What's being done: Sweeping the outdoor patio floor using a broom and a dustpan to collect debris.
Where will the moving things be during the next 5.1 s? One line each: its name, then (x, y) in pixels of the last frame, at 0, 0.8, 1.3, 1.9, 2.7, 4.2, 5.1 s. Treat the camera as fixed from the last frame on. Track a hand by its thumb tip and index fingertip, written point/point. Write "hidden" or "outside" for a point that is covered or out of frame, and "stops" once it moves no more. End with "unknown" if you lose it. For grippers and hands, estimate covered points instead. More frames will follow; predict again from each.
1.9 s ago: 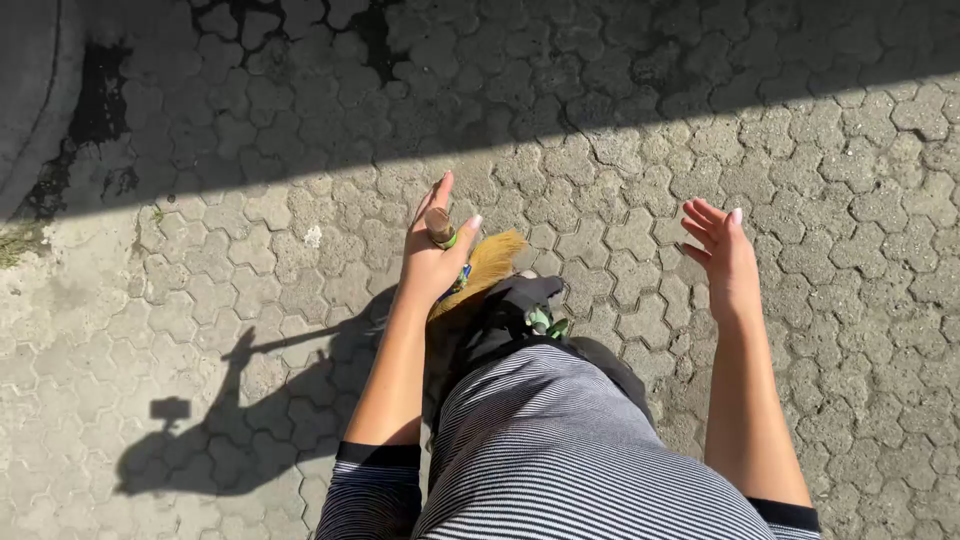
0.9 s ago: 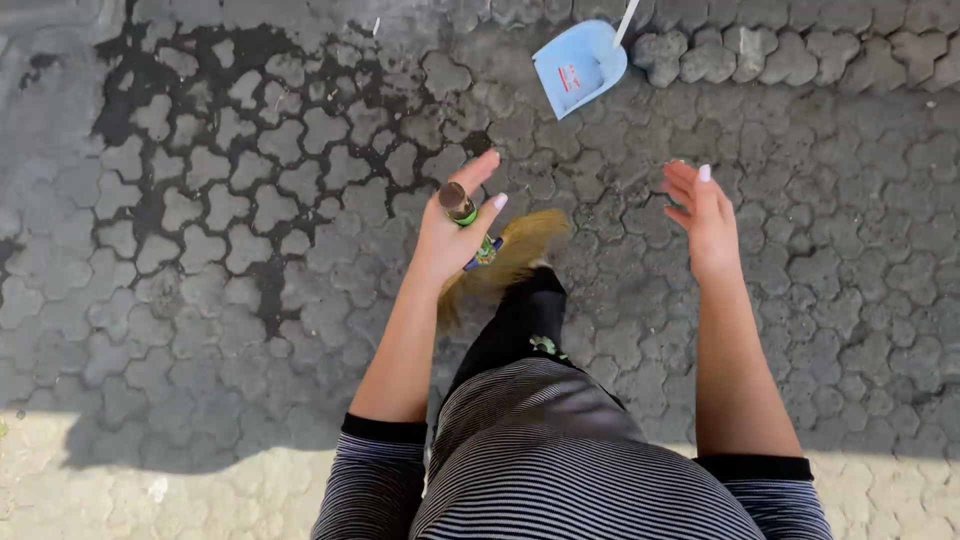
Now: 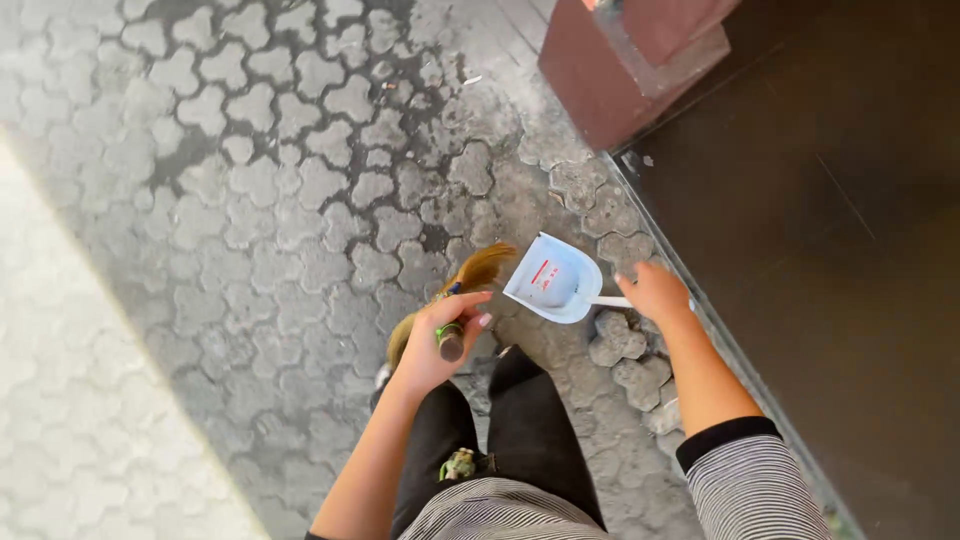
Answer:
straw broom with green handle: (450, 312) (360, 401) outside outside outside outside outside
light blue long-handled dustpan: (557, 280) (509, 264) (130, 265) outside outside outside outside
left hand: (486, 323)/(489, 298) (382, 375)/(370, 355) outside outside outside outside outside
right hand: (618, 278)/(637, 271) (602, 253)/(603, 253) (239, 222)/(250, 214) outside outside outside outside

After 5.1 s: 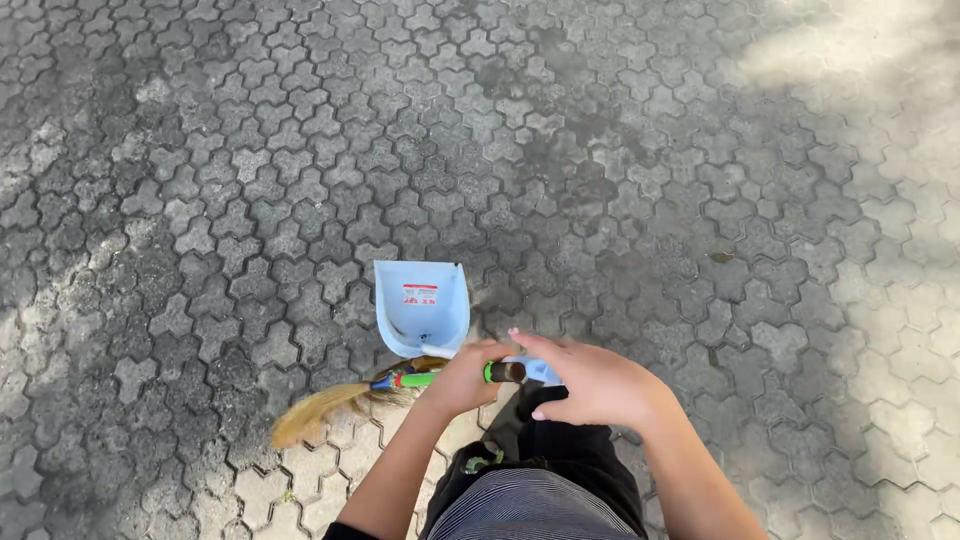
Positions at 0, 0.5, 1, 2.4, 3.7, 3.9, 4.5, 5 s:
straw broom with green handle: (413, 380) (528, 0) outside outside outside outside outside outside
light blue long-handled dustpan: (422, 307) outside outside outside outside outside outside outside
left hand: (505, 382)/(522, 352) outside outside outside outside outside outside outside
right hand: (545, 414)/(513, 332) (610, 10)/outside outside outside outside outside outside outside

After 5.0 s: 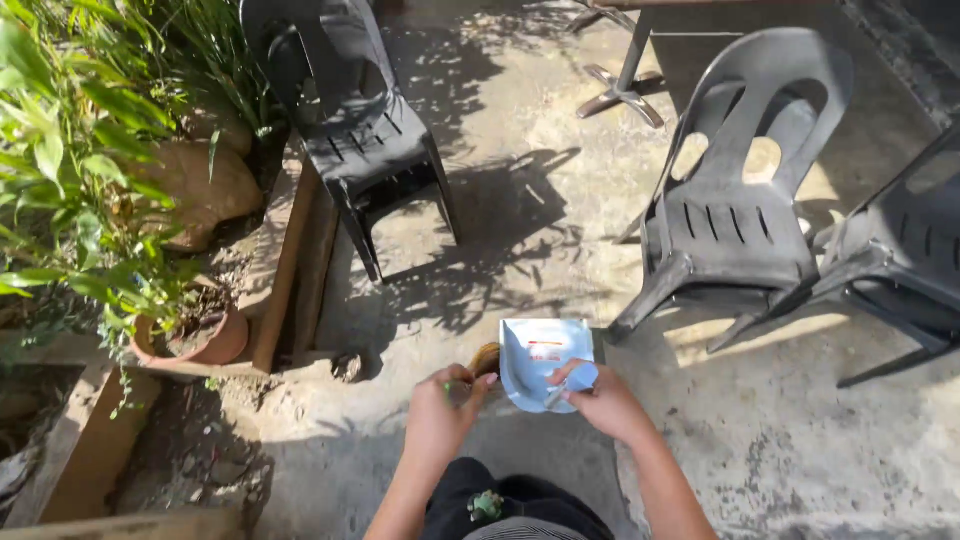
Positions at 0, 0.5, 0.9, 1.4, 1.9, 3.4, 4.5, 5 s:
straw broom with green handle: (458, 388) (471, 58) outside outside outside outside outside outside
light blue long-handled dustpan: (546, 361) (525, 83) outside outside outside outside outside outside
left hand: (489, 375)/(470, 383) (492, 46)/(479, 57) outside outside outside outside outside outside
right hand: (564, 390)/(556, 379) (545, 99)/(538, 92) outside outside outside outside outside outside

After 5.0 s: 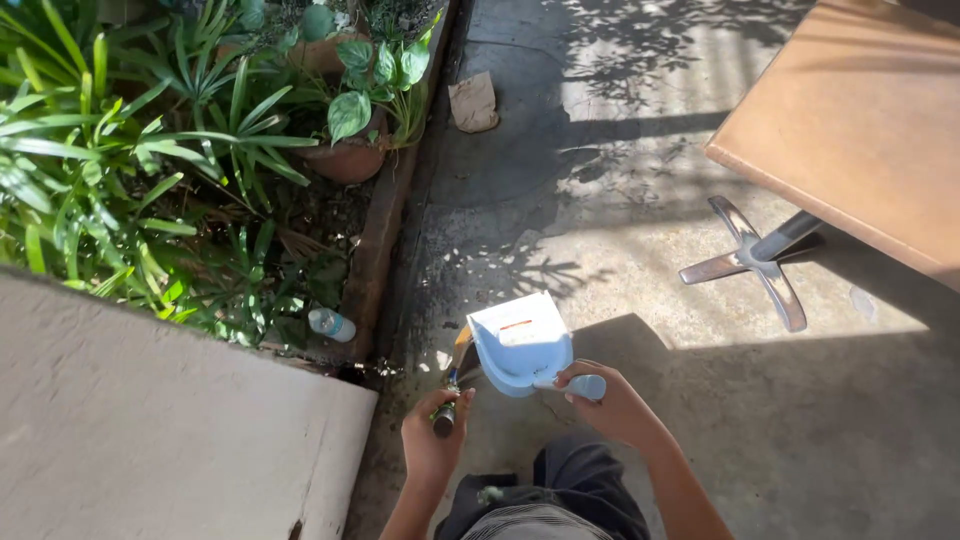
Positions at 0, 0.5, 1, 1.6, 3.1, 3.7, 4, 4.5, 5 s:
straw broom with green handle: (451, 386) (533, 69) outside outside outside outside outside outside outside
light blue long-handled dustpan: (521, 343) (585, 59) outside outside outside outside outside outside outside
left hand: (466, 397)/(456, 402) (548, 60)/(534, 73) outside outside outside outside outside outside outside
right hand: (567, 400)/(558, 390) (599, 81)/(594, 75) outside outside outside outside outside outside outside

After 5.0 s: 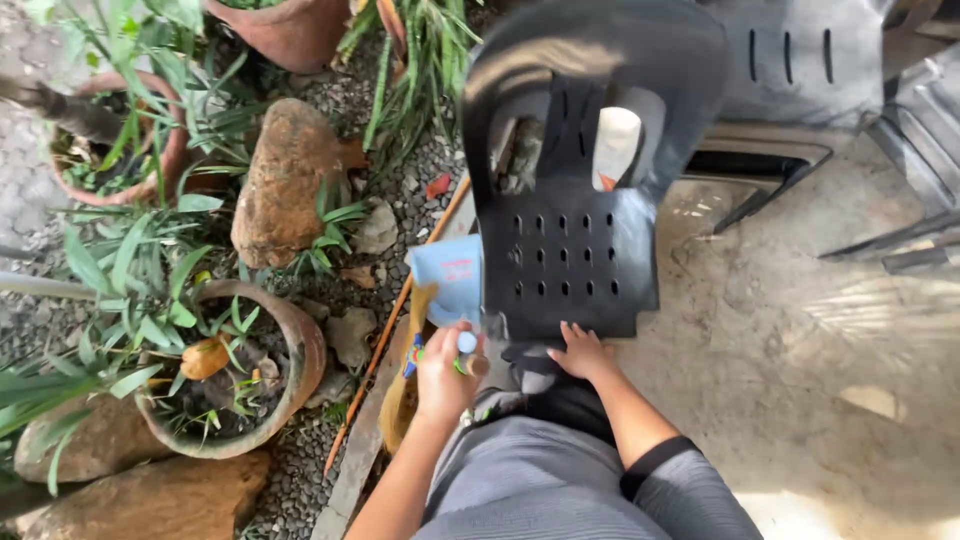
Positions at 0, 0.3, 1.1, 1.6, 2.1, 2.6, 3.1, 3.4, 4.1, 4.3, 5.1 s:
straw broom with green handle: (432, 360) (428, 326) (471, 478) outside outside outside outside (953, 273) (917, 255) (875, 286) outside
light blue long-handled dustpan: (449, 279) (445, 244) (501, 380) (696, 447) outside outside (926, 331) (903, 320) (871, 323) (868, 321) (919, 290)
black plastic chair with perforated seat: (567, 233) (569, 176) (591, 207) stops
left hand: (480, 346)/(468, 328) (458, 299)/(442, 290) (530, 481)/(518, 450) outside outside outside outside outside outside (910, 306)/(925, 316) outside
right hand: (546, 353)/(562, 321) (542, 300)/(561, 276) (504, 425)/(492, 431) (717, 519)/(688, 495) outside/(942, 533) outside outside outside outside outside outside

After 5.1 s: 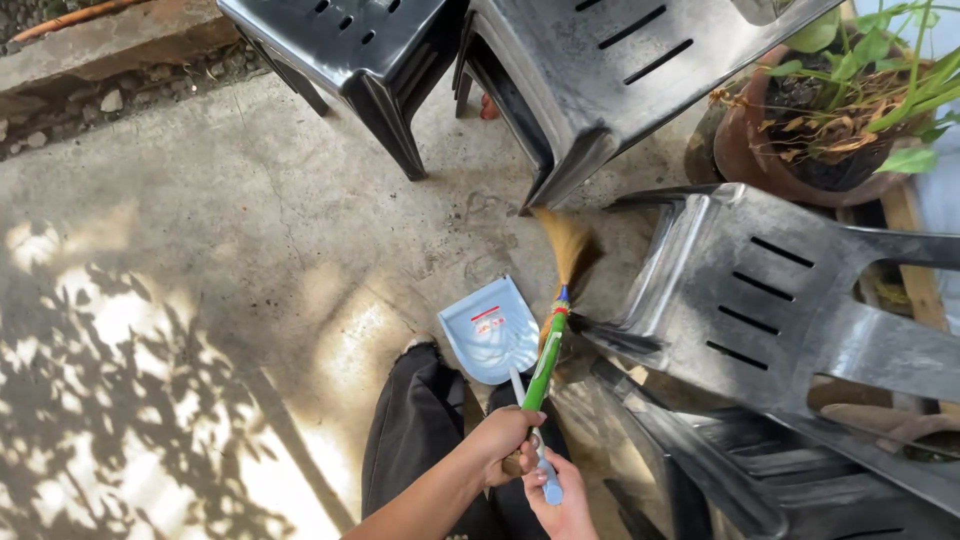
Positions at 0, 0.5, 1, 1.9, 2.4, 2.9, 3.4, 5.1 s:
straw broom with green handle: (555, 333) (593, 269) (604, 257) (409, 196) (474, 133) (385, 215) (465, 138) (331, 345)
light blue long-handled dustpan: (489, 330) (494, 330) (493, 331) (502, 269) (484, 253) (456, 272) (492, 292) hidden
reddish-brown fallen leaf: (487, 106) (487, 106) (487, 106) (487, 106) (487, 106) (487, 106) (479, 135) (386, 317)
left hand: (544, 411)/(538, 421) (629, 336)/(629, 346) (597, 319)/(599, 330) (388, 321)/(375, 292) (463, 189)/(458, 183) (333, 326)/(339, 303) (456, 190)/(453, 180) (297, 429)/(301, 410)
right hand: (548, 447)/(538, 440) (585, 446)/(574, 452) (599, 453)/(586, 464) (556, 397)/(547, 409) (544, 385)/(529, 392) (523, 403)/(508, 410) (538, 442)/(542, 461) unknown

